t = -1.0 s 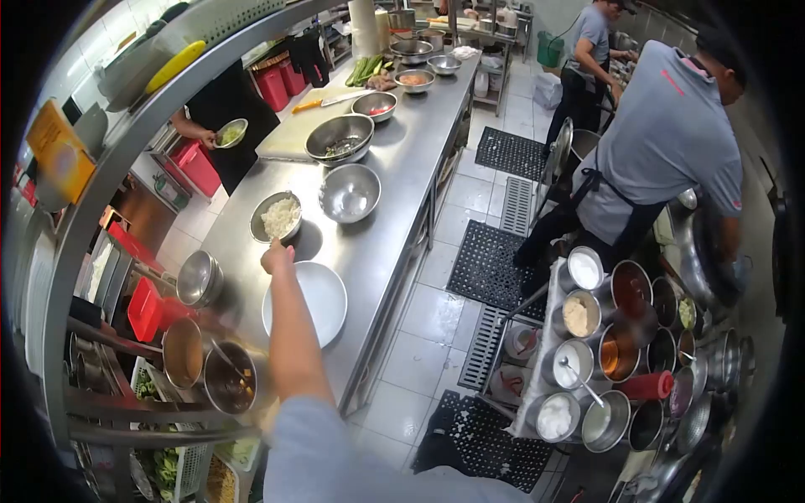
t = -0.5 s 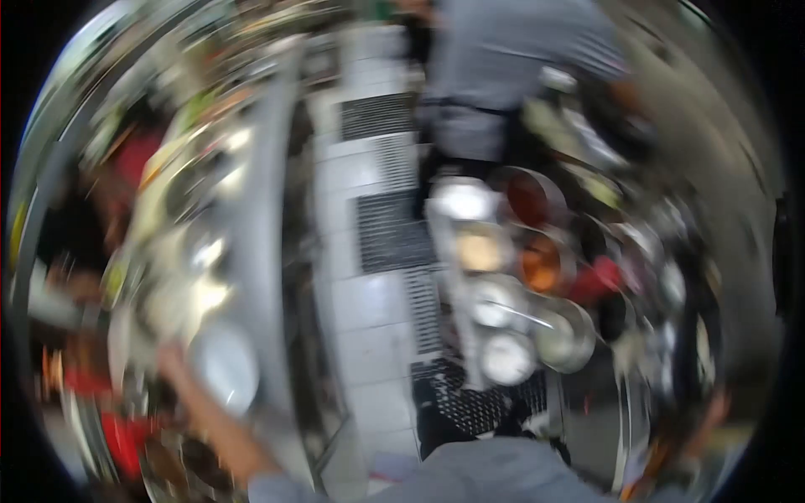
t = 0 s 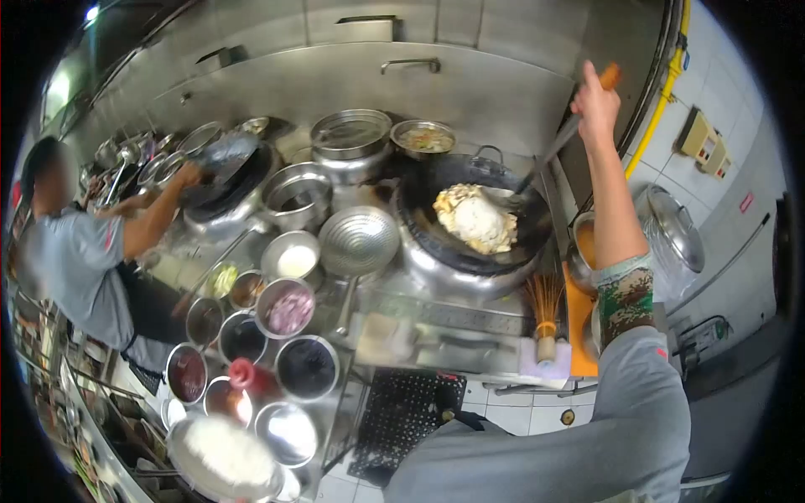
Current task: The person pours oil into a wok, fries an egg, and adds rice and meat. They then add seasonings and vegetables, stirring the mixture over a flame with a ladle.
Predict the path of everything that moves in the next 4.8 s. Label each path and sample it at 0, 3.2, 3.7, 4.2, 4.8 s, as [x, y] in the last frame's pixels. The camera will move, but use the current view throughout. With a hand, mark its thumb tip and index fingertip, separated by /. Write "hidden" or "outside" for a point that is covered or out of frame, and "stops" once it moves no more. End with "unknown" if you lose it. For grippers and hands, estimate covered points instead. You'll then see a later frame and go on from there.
long metal ladle with wooden handle: [553, 148] hidden [533, 153] [532, 162] [557, 156]

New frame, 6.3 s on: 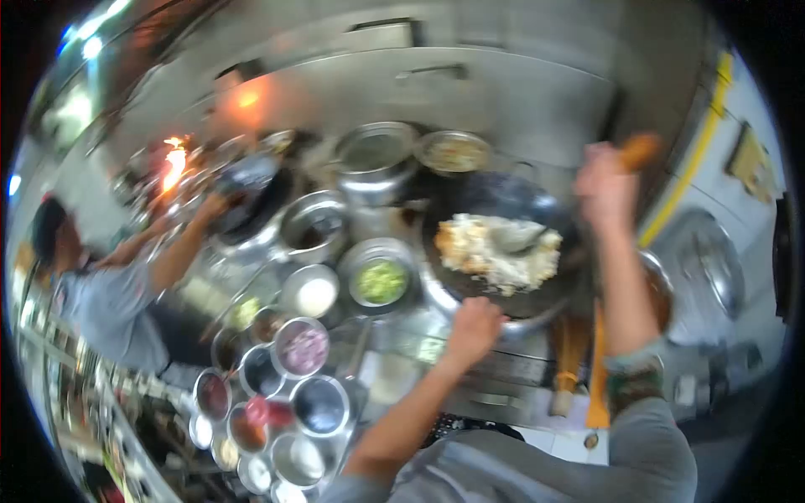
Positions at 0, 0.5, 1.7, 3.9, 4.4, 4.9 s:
small steel bowl for chopped greens: [380, 282] [380, 282] [380, 282] outside outside outside
long metal ladle with wooden handle: [566, 207] [572, 206] [550, 197] hidden hidden hidden
left hand: [501, 322]/[495, 318] [510, 342]/[498, 341] [449, 309]/[450, 295] outside outside unknown
right hand: [606, 138]/[607, 149] [584, 117]/[589, 129] [560, 132]/[573, 156] [575, 218]/[570, 231] [524, 214]/[524, 225] unknown

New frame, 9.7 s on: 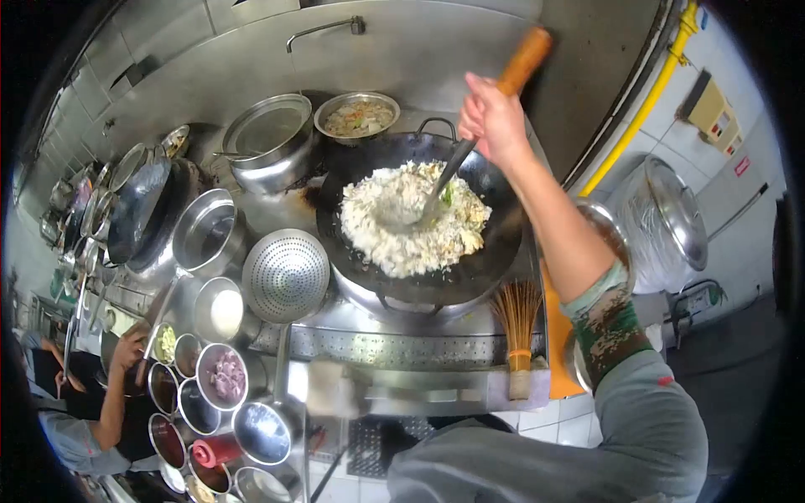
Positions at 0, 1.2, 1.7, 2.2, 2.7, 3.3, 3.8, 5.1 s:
long metal ladle with wooden handle: [459, 153] [488, 187] [529, 199] [519, 212] [506, 164] [516, 194] [522, 212] [539, 200]
black wok: [419, 219] [419, 219] [429, 282] [419, 261] [430, 221] [434, 240] [427, 266] [432, 253]
left hand: [379, 486]/[374, 485] [432, 359]/[418, 339] [439, 397]/[429, 396] [430, 378]/[421, 373] [432, 334]/[421, 314] [437, 369]/[427, 368] [433, 380]/[422, 380] [420, 364]/[411, 363]
right hand: [468, 68]/[488, 103] [510, 99]/[522, 130] [562, 94]/[571, 131] [553, 99]/[566, 153] [524, 85]/[533, 120] [539, 90]/[550, 123] [548, 102]/[560, 142] [598, 110]/[600, 156]

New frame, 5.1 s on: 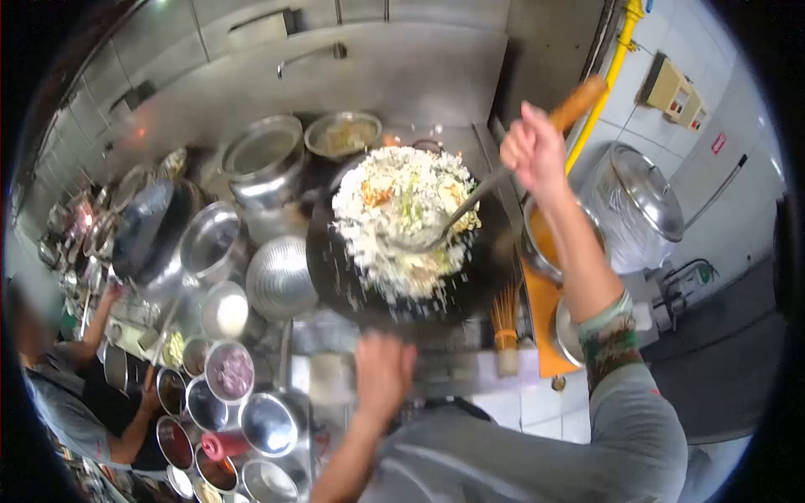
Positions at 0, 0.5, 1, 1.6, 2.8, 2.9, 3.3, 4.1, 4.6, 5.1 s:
long metal ladle with wooden handle: [491, 182] [467, 164] [468, 171] [481, 170] [459, 184] [474, 179] [471, 143] [460, 150] [453, 185] [470, 160]
black wok: [411, 241] [407, 216] [414, 242] [403, 215] [406, 219] [404, 238] [402, 214] [421, 237] [403, 226] [403, 217]
left hand: [409, 340]/[400, 339] [406, 303]/[398, 291] [428, 318]/[418, 317] [415, 296]/[408, 291] [420, 332]/[413, 330] [416, 340]/[408, 338] [410, 299]/[403, 298] [433, 319]/[424, 317] [423, 317]/[415, 315] [415, 301]/[407, 291]
right hand: [530, 103]/[538, 140] [476, 92]/[490, 121] [459, 77]/[478, 97] [500, 98]/[508, 124] [474, 107]/[481, 132] [492, 98]/[506, 131] [454, 88]/[477, 107] [444, 64]/[462, 81] [458, 96]/[471, 118] [490, 85]/[500, 118]

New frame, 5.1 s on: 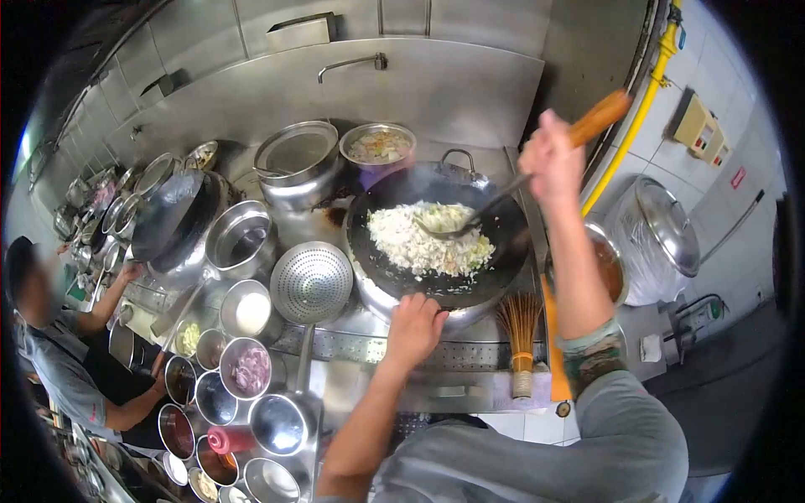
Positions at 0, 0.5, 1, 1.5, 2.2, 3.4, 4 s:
long metal ladle with wooden handle: [512, 187] [458, 160] [475, 211] [544, 160] [490, 166] [519, 185] [465, 166]
perforated steel strainer with handle: [311, 283] [312, 284] [301, 278] [373, 200] [314, 279] stops
left hand: [442, 317]/[435, 307] [306, 377]/[298, 365] [324, 408]/[311, 383] [322, 326]/[312, 279] [352, 343]/[336, 321] [434, 330]/[424, 324] [445, 416]/[439, 404]
right hand: [536, 117]/[543, 150] [443, 90]/[459, 113] [480, 139]/[490, 163] [561, 79]/[574, 117] [482, 98]/[491, 119] [534, 102]/[546, 136] [455, 94]/[476, 118]

